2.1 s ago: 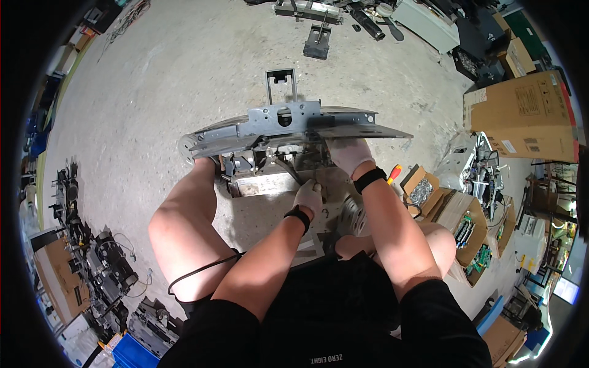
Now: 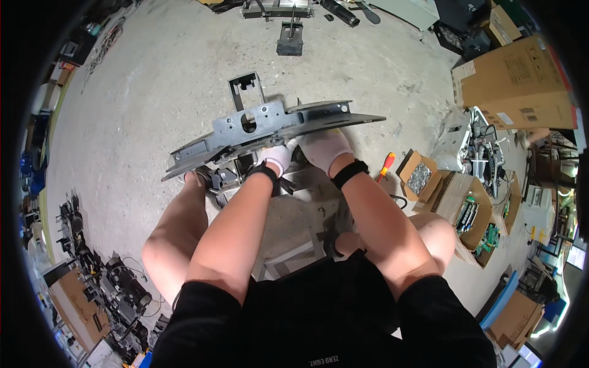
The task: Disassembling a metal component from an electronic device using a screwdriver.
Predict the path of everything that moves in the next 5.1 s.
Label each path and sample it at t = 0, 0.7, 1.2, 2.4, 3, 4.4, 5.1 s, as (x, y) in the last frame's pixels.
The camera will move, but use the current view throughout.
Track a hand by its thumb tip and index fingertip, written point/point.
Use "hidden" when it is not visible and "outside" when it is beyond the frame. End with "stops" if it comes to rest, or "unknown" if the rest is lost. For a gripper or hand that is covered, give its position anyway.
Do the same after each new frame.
gray metal chassis assembly: (258, 144) (276, 148) (257, 148) (255, 142) (254, 143) (257, 142) (260, 141)
black rubber belt: (286, 186) (297, 187) (286, 187) (289, 181) (266, 169) (266, 169) (271, 169)
left hand: (293, 140)/(286, 147) (301, 151)/(301, 146) (297, 166)/(293, 154) (285, 172)/(286, 171) (297, 172)/(296, 171) (298, 174)/(296, 166) (299, 173)/(296, 164)

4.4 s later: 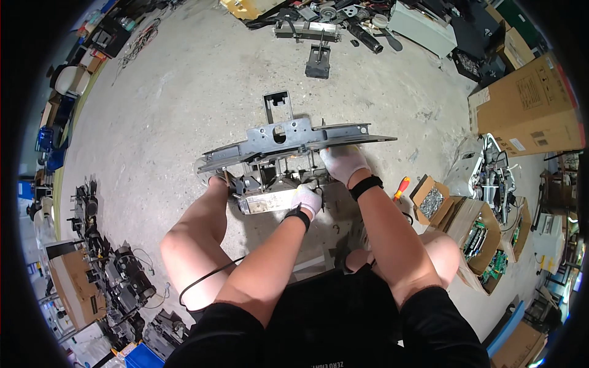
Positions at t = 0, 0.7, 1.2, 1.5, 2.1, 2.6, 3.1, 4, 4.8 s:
gray metal chassis assembly: (283, 155) (286, 154) (293, 153) (294, 152) (296, 153) (294, 161) (288, 157) stops

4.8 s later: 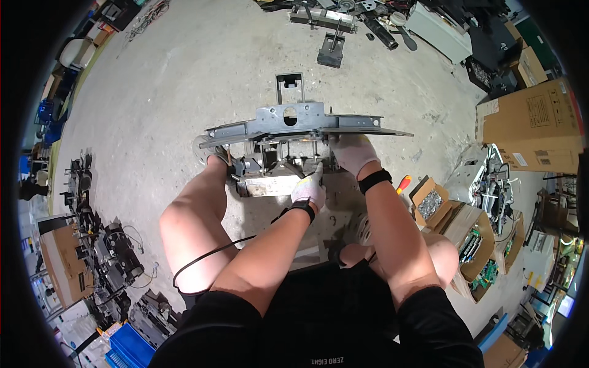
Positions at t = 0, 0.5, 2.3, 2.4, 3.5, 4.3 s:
gray metal chassis assembly: (291, 139) (300, 139) (303, 136) (303, 136) (292, 139) (293, 138)
left hand: (323, 188)/(321, 165) (327, 186)/(324, 166) (324, 177)/(322, 174) stops
right hand: (331, 141)/(337, 140) (339, 148)/(338, 141) (349, 145)/(350, 141) (349, 145)/(350, 141) (342, 145)/(343, 138) (346, 146)/(345, 139)

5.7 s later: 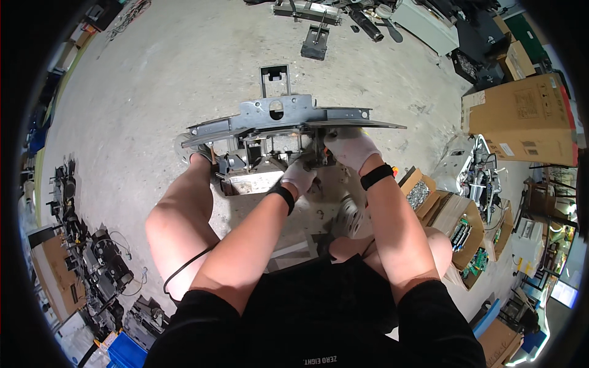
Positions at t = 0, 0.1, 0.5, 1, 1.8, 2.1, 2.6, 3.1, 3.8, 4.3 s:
gray metal chassis assembly: (278, 132) (264, 133) (269, 133) (271, 132) (273, 133) (276, 132) (273, 134) stops
left hand: (312, 172)/(311, 163) (298, 167)/(296, 157) (290, 147)/(288, 145) (291, 153)/(286, 149) (286, 153)/(284, 150) (292, 162)/(285, 162) (282, 162)/(278, 167) (283, 168)/(284, 164) (279, 166)/(277, 167) (277, 164)/(274, 171)

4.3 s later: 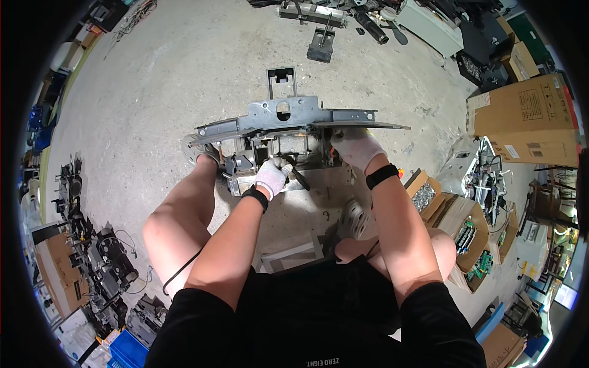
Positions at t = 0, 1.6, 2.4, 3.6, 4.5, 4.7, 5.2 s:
left hand: (289, 165)/(286, 172) (290, 167)/(285, 164) (295, 160)/(291, 166) (296, 162)/(291, 162) (293, 178)/(301, 163) (291, 167)/(294, 165) (285, 162)/(288, 162)

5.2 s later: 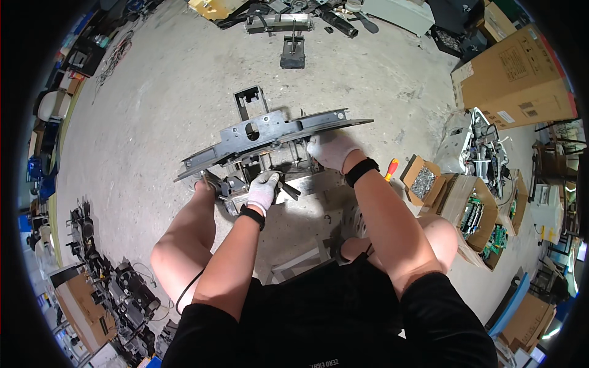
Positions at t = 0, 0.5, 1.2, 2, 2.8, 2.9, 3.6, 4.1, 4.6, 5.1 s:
gray metal chassis assembly: (260, 150) (264, 149) (261, 150) (266, 149) (267, 148) (267, 148) (274, 147) (280, 150) (284, 150) (289, 153)
black rubber belt: (289, 190) (295, 191) (292, 190) (290, 189) (291, 189) (291, 189) (294, 189) (300, 190) stops
left hand: (277, 175)/(280, 175) (288, 177)/(287, 174) (279, 164)/(280, 165) (277, 176)/(275, 177) (280, 177)/(279, 176) (280, 177)/(279, 176) (283, 176)/(281, 175) (288, 176)/(288, 173) (287, 172)/(290, 172) (294, 174)/(287, 176)
right hand: (314, 147)/(316, 145) (319, 146)/(321, 142) (319, 148)/(320, 144) (319, 146)/(320, 143) (316, 147)/(321, 141) (316, 148)/(320, 141) (322, 148)/(322, 143) (322, 146)/(319, 138) (323, 147)/(317, 139) (331, 150)/(326, 142)

